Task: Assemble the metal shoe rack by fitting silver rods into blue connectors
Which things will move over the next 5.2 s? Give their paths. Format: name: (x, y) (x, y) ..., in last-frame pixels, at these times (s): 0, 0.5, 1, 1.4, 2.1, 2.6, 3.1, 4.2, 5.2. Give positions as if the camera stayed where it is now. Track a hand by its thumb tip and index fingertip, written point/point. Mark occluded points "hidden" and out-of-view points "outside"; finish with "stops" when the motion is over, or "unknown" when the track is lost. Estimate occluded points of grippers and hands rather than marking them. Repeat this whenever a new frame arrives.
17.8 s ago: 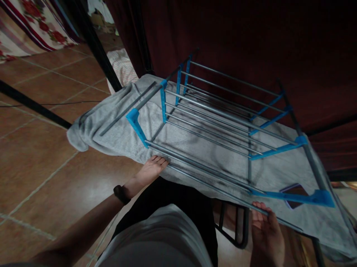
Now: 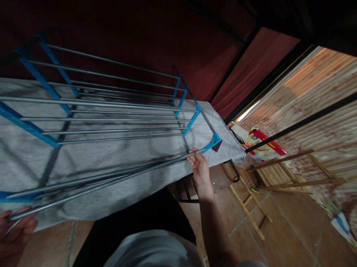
silver metal rod: (126, 177) (121, 175) (125, 170) (114, 176) (109, 167) (121, 164) (126, 166) (129, 167) (127, 169)
metal shoe rack with blue connectors: (126, 120) (126, 120) (126, 120) (126, 120) (126, 120) (126, 120) (122, 128) (121, 128) (124, 128)
right hand: (196, 152)/(194, 151) (196, 151)/(196, 153) (195, 154)/(193, 154) (169, 170)/(168, 167) (140, 167)/(131, 158) (144, 166)/(132, 159) (146, 166)/(133, 161) (147, 168)/(134, 163) (139, 170)/(134, 163)

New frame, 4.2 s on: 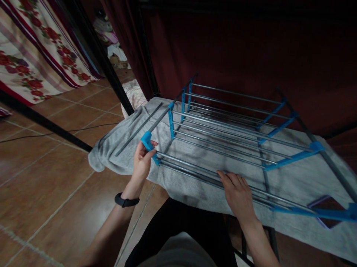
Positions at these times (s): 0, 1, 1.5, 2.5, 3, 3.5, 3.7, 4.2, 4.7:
silver metal rod: (212, 174) (215, 175) (215, 173) (206, 174) (201, 170) (212, 175) (215, 176) stops
metal shoe rack with blue connectors: (221, 141) (221, 141) (221, 141) hidden hidden hidden (220, 140) (214, 138) (215, 137)
left hand: (155, 150)/(151, 140) (181, 165)/(182, 161) (177, 165)/(180, 160) unknown
right hand: (226, 183)/(218, 172) (220, 181)/(217, 173) (220, 181)/(217, 173) (217, 178)/(216, 172) (217, 178)/(216, 171) (217, 179)/(217, 172) (218, 180)/(218, 172) (220, 182)/(218, 177) (191, 169)/(191, 169)

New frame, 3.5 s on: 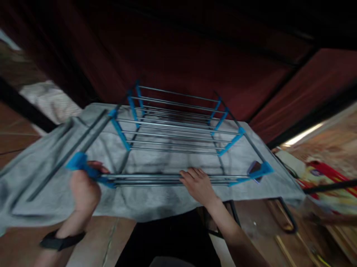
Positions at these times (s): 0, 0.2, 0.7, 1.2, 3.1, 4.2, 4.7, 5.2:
right hand: (180, 180)/(179, 173) (182, 182)/(181, 173) (184, 182)/(182, 178) (151, 181)/(153, 181) (150, 181)/(154, 182) (250, 182)/(260, 174) (188, 138)/(185, 131) (150, 131)/(150, 130)

